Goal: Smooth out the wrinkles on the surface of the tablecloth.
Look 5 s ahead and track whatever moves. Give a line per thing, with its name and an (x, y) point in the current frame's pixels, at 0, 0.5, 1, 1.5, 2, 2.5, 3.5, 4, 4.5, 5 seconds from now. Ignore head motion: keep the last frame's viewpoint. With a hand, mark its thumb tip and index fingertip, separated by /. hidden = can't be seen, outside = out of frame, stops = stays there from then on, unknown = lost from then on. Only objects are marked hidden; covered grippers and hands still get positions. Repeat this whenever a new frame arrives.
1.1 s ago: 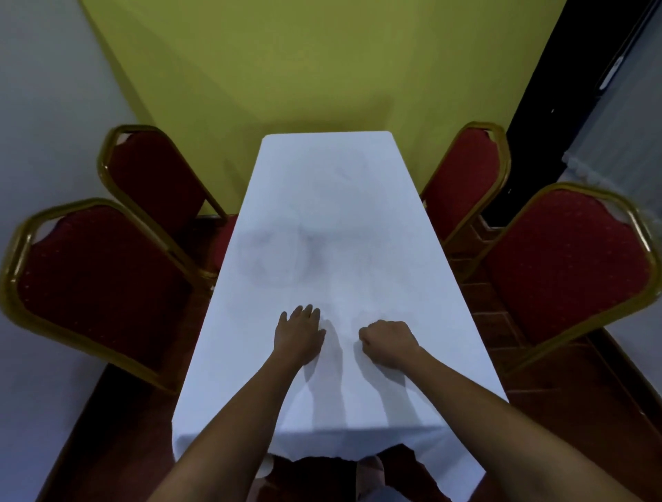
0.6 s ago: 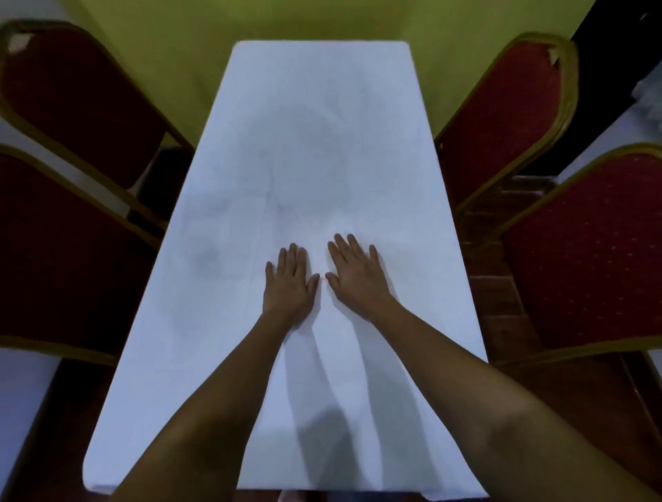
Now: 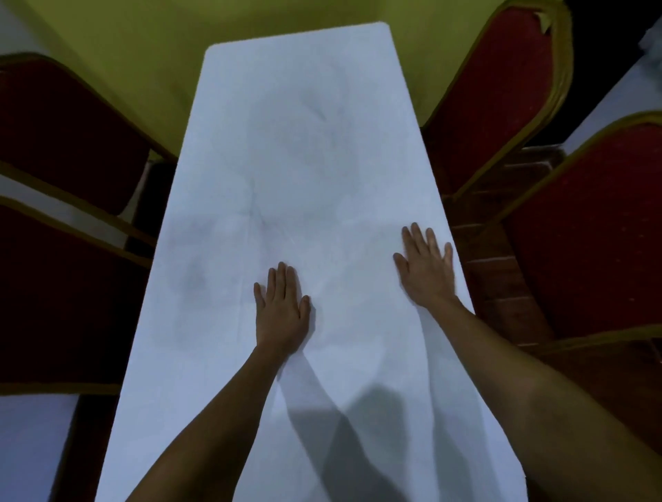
left hand: (305, 296)/(288, 266) (332, 254)/(331, 227) (188, 226)/(167, 219) (199, 212)/(178, 193) (353, 160)/(357, 146) (274, 127)/(267, 111) (203, 154)/(186, 147) (190, 205)/(172, 193) (347, 316)/(345, 288) (154, 379)/(137, 359)
right hand: (399, 255)/(408, 230) (418, 263)/(450, 247) (299, 206)/(307, 186) (267, 175)/(271, 155) (402, 145)/(428, 137) (325, 119)/(338, 104) (413, 145)/(429, 138) (292, 245)/(299, 225) (456, 273)/(486, 268) (205, 425)/(207, 381)

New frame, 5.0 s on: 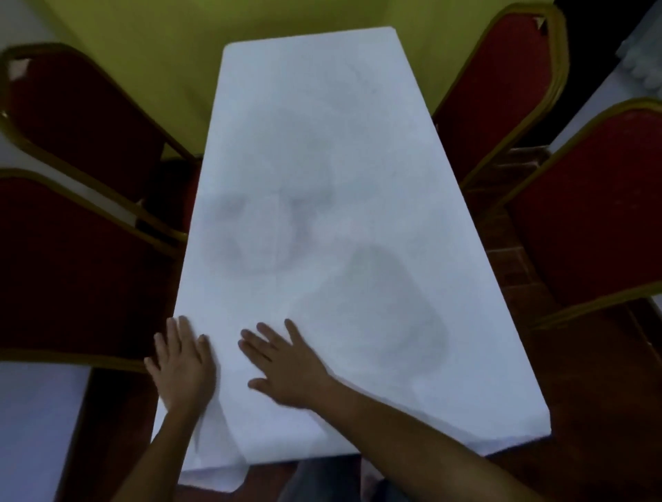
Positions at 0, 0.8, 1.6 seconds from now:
left hand: (202, 337)/(181, 322) (361, 398)/(347, 365) (333, 417)/(310, 373)
right hand: (253, 376)/(250, 340) (482, 365)/(502, 337) (361, 399)/(361, 398)

